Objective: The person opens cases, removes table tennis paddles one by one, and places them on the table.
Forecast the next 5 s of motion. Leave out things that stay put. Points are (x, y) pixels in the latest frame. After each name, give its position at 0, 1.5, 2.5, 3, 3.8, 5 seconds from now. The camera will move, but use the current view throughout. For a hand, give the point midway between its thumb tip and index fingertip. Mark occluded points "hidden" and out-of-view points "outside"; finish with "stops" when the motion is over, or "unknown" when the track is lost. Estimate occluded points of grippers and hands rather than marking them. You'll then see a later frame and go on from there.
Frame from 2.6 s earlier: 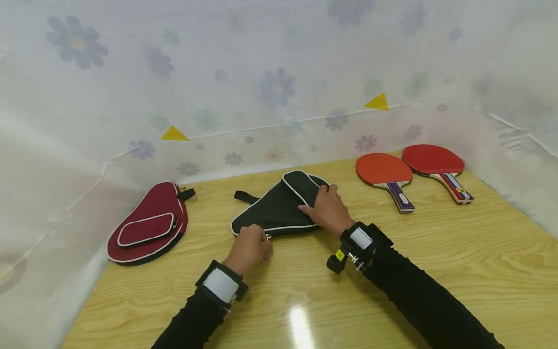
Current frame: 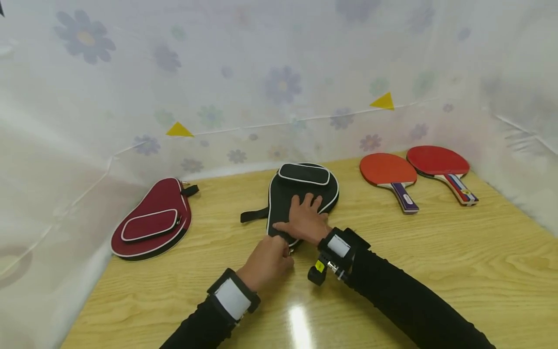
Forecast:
black paddle case with white trim: (300, 202) (299, 206) (299, 207) (299, 206) (272, 201) (262, 216)
left hand: (289, 264) (288, 263) (283, 251) (281, 252) (255, 194) (240, 220)
right hand: (288, 210) (297, 212) (299, 213) (310, 200) (268, 177) (254, 246)

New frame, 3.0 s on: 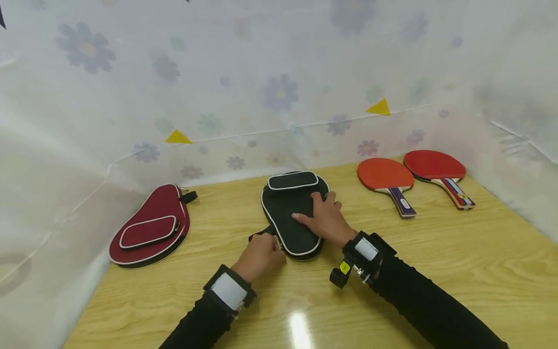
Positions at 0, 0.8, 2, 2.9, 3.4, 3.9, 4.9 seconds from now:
black paddle case with white trim: (296, 211) (269, 206) (260, 222) stops
orange paddle with purple handle: hidden (301, 197) (301, 197) (297, 196) (298, 196) (300, 194) (365, 210)
left hand: (279, 257) (253, 200) (238, 226) (243, 228) (243, 227) unknown
right hand: (308, 204) (266, 182) (252, 252) (290, 211) (301, 216) (305, 210) (374, 230)

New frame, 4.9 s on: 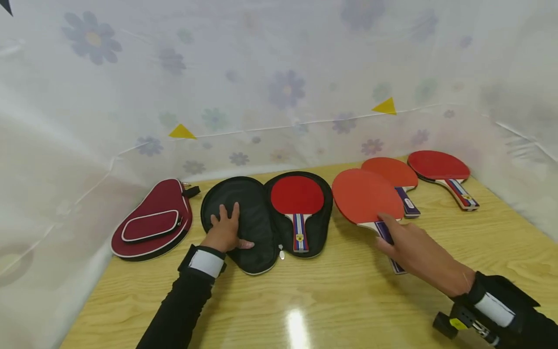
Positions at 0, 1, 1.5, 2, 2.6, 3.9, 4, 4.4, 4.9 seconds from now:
orange paddle with purple handle: (371, 207) hidden hidden (504, 254) stops

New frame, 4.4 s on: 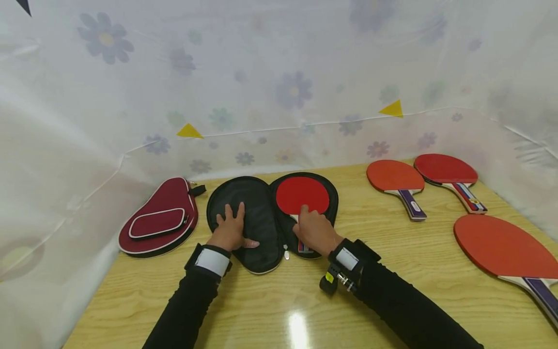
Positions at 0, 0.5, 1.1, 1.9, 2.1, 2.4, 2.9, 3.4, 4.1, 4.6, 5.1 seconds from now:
red paddle with striped handle: (302, 203) (302, 202) (305, 201) (344, 198) (367, 209) (394, 231) (420, 264) (433, 264) (437, 265) stops
right hand: (304, 224) (303, 224) (309, 217) (351, 217) (373, 229) (401, 254) (428, 289) (440, 293) (446, 296) stops

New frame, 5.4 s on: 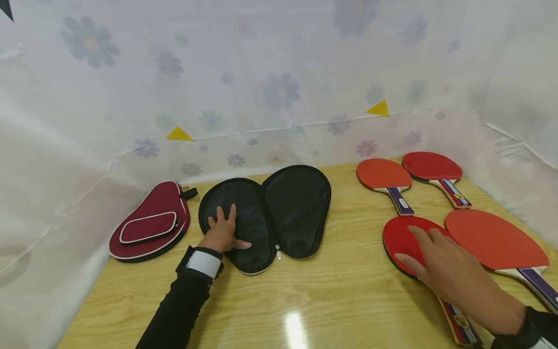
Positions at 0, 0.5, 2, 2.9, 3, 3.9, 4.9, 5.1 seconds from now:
black paddle case with white trim: (267, 216) (267, 217) (279, 209) (293, 207) (293, 209) (294, 212) (290, 213) (288, 213)
left hand: (243, 224) (243, 224) (265, 196) (317, 219) (319, 222) (319, 239) (295, 246) (286, 247)
right hand: (407, 248) (320, 219) (296, 230) (330, 191) (326, 189) (309, 214) (309, 199) (310, 202)

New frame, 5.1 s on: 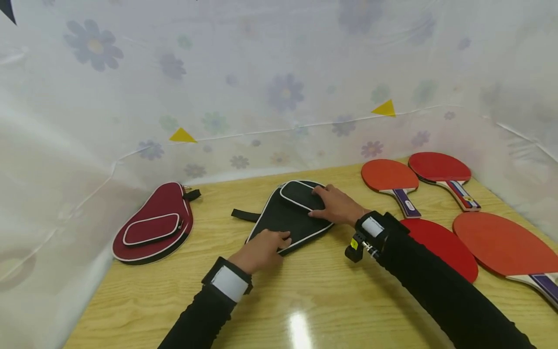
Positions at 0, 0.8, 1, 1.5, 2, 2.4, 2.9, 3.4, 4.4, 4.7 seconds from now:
black paddle case with white trim: (292, 215) (288, 218) (288, 219) (288, 220) (289, 224) (290, 226) (289, 226) (290, 226) (292, 232) (294, 234)
left hand: (290, 250) (270, 244) (268, 240) (260, 235) (255, 235) (274, 239) (275, 234) (274, 233) (273, 227) (273, 224)
right hand: (314, 204) (312, 212) (313, 215) (313, 233) (318, 239) (317, 246) (304, 220) (305, 225) (301, 238) (298, 241)

